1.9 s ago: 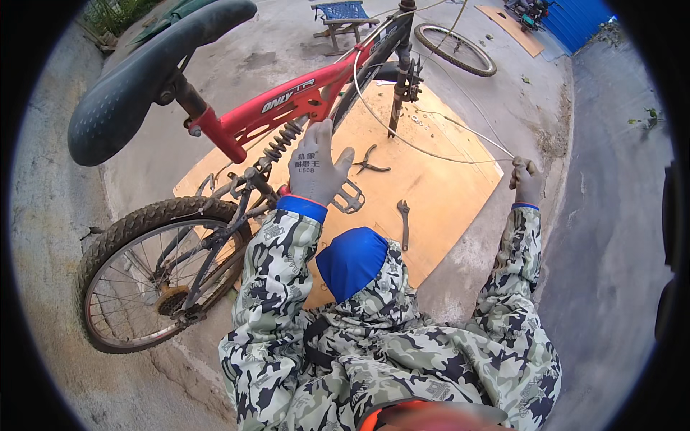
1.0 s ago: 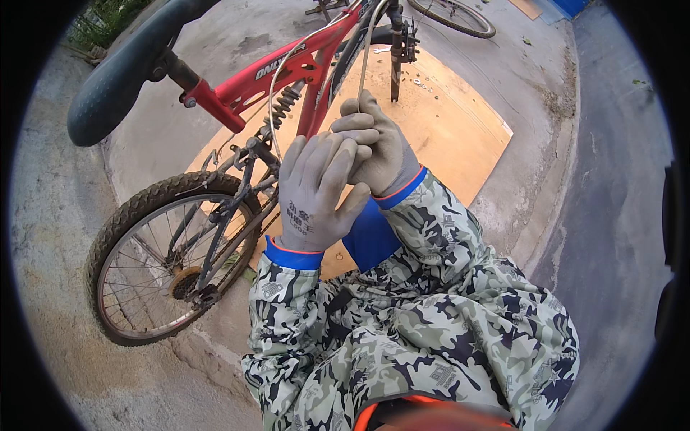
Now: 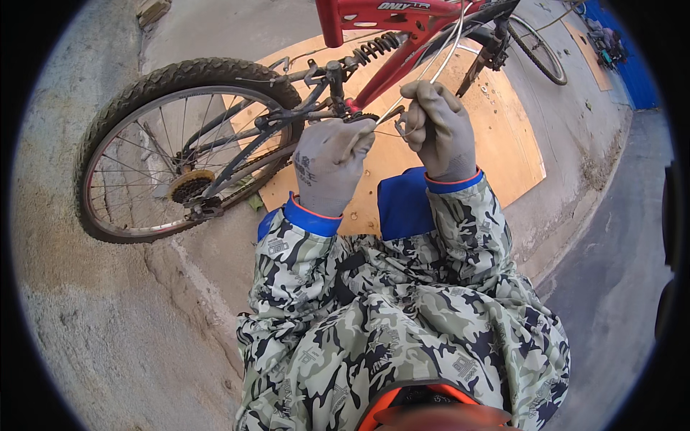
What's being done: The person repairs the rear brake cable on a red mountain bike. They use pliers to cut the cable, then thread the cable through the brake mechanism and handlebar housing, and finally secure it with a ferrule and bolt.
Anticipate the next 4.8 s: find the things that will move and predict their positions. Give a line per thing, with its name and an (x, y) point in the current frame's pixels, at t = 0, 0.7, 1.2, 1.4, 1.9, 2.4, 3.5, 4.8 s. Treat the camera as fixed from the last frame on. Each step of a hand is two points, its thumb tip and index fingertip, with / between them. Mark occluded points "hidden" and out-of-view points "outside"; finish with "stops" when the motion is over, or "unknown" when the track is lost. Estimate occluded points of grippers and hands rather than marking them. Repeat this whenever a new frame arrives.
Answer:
adjustable wrench: (491, 159) (491, 159) (491, 159) (491, 159) (491, 159) (491, 159) (491, 159) (447, 172)
long loose cable with pale housing: (394, 108) (420, 100) (341, 133) (334, 163) (342, 152) (336, 143) (318, 126) (319, 123)
left hand: (369, 136)/(369, 124) (412, 130)/(411, 122) (259, 115)/(248, 62) (173, 139)/(204, 87) (106, 243)/(107, 225) (90, 294)/(111, 302) (109, 234)/(83, 247) (297, 152)/(288, 130)
right hand: (428, 84)/(405, 92) (434, 91)/(422, 101) (359, 141)/(368, 140) (370, 157)/(364, 152) (364, 147)/(349, 129) (377, 138)/(379, 129) (351, 120)/(349, 110) (434, 190)/(446, 191)

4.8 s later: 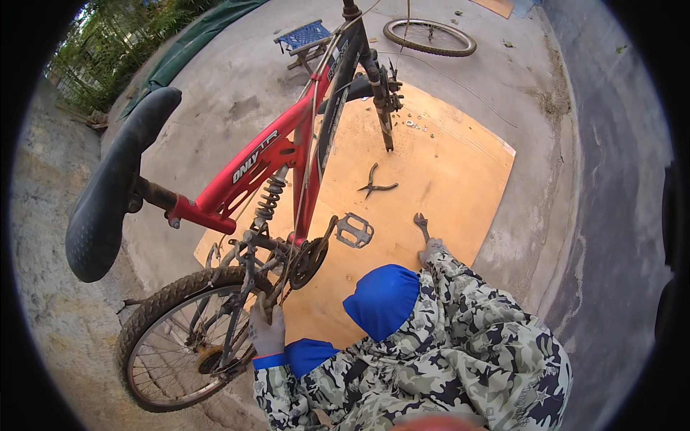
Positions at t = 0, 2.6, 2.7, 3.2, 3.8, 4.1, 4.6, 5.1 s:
adjustable wrench: (424, 230) (316, 290) (311, 282) (307, 270) (361, 251) (383, 284) (598, 240) (623, 256)
long loose cable with pale housing: (282, 275) (301, 277) (301, 277) (301, 277) hidden hidden hidden hidden
right hand: (421, 253)/(433, 245) (319, 297)/(319, 298) (320, 295)/(320, 294) (311, 291)/(311, 291) (354, 273)/(359, 280) (376, 298)/(383, 303) (598, 259)/(595, 266) (626, 261)/(626, 269)

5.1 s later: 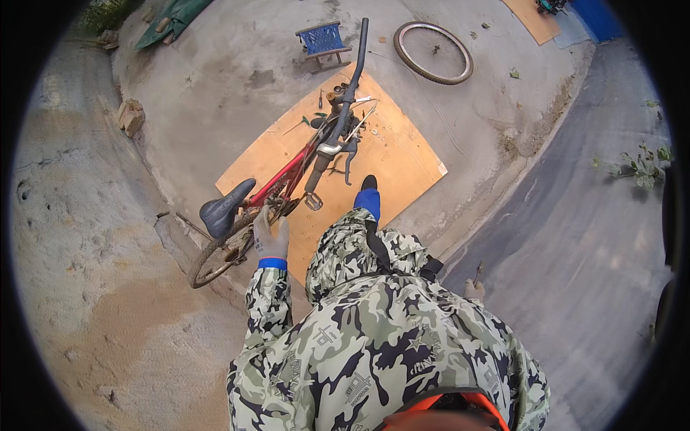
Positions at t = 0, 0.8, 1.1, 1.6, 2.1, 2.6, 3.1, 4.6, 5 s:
adjustable wrench: (478, 275) (526, 171) (534, 163) (524, 177) (537, 158) (483, 41) outside (309, 5) (313, 55)
left hand: (286, 223)/(268, 211) (313, 174)/(304, 163) (327, 149)/(307, 134) (368, 131)/(352, 115) (372, 131)/(358, 118) (407, 110)/(387, 113) (409, 128)/(385, 139) (428, 161)/(422, 179) (357, 74)/(357, 86)
right hand: (469, 278)/(471, 283) (519, 181)/(519, 185) (526, 171)/(525, 176) (518, 185)/(518, 190) (531, 166)/(530, 172) (489, 57)/(491, 60) (412, 9)/(414, 12) (318, 3)/(327, 3) (318, 54)/(327, 52)

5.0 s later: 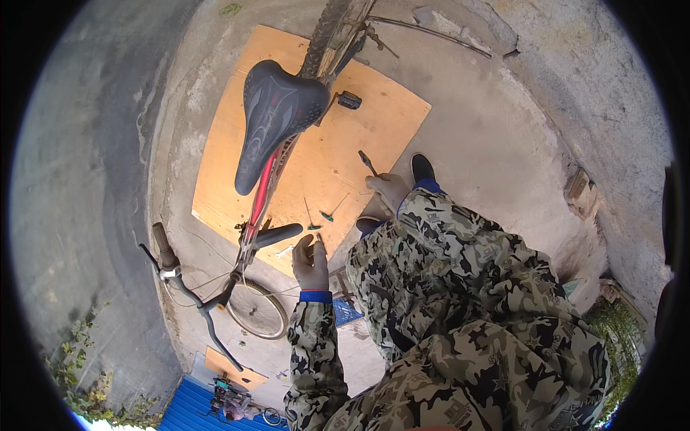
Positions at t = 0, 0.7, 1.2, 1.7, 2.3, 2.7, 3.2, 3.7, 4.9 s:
adjustable wrench: (369, 165) (375, 352) outside outside outside outside outside outside outside
rear brake cable with metal guide tube: hidden (294, 299) outside outside outside outside outside outside outside
left hand: (317, 239)/(307, 233) (326, 310)/(342, 299) outside outside outside outside outside outside outside
right hand: (368, 175)/(372, 186) (359, 348)/(362, 334) outside outside outside outside outside outside outside

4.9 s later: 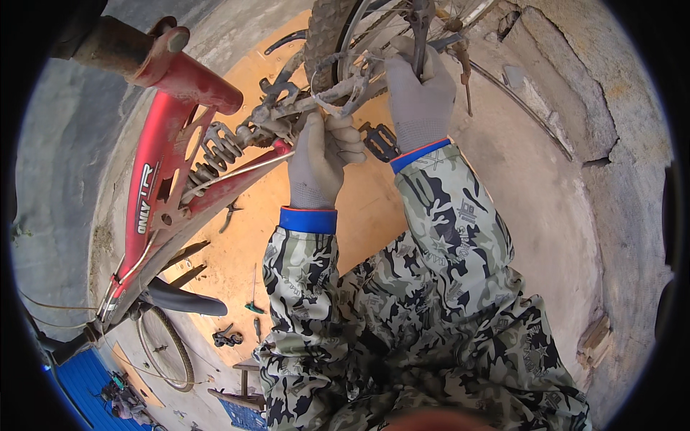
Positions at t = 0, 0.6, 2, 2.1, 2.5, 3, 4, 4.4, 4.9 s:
adjustable wrench: (419, 45) (384, 52) (367, 79) (368, 72) (330, 94) (285, 113) (315, 91) (347, 65) (341, 84)
rear brake cable with metal guide tube: (282, 157) (278, 161) (309, 139) (311, 137) (314, 137) (308, 142) (306, 143) (311, 134) (307, 137)
left hand: (307, 114)/(347, 122) (309, 117)/(353, 131) (329, 112)/(347, 134) (331, 113)/(363, 116) (326, 114)/(364, 107) (323, 112)/(356, 108) (312, 120)/(352, 106) (324, 114)/(359, 112) (325, 118)/(331, 104)
right hand: (391, 55)/(391, 53) (358, 71)/(368, 72) (369, 89)/(370, 61) (378, 82)/(378, 54) (330, 113)/(350, 78) (290, 122)/(304, 91) (304, 99)/(331, 73) (362, 77)/(343, 40) (347, 91)/(339, 66)

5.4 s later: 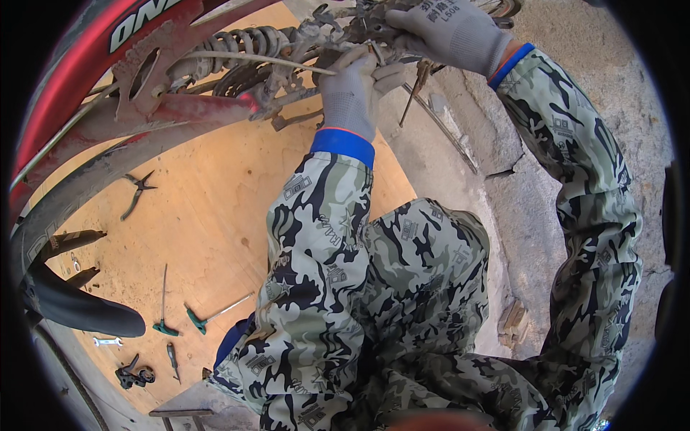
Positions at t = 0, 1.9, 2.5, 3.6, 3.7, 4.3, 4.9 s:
adjustable wrench: (388, 30) (449, 138) hidden (467, 52) (454, 46) (384, 34) (373, 9)
rear brake cable with metal guide tube: (319, 71) (322, 59) (323, 47) (314, 66) stops
left hand: (363, 51)/(372, 45) (376, 49)/(380, 36) (374, 30)/(377, 26) (359, 45)/(384, 49) (359, 46)/(382, 49) (365, 53)/(373, 49) (369, 52)/(382, 45)
right hand: (411, 40)/(409, 28) (449, 129)/(454, 135) (396, 232)/(398, 239) (479, 70)/(452, 58) (465, 62)/(444, 50) (402, 38)/(396, 24) (409, 29)/(403, 24)

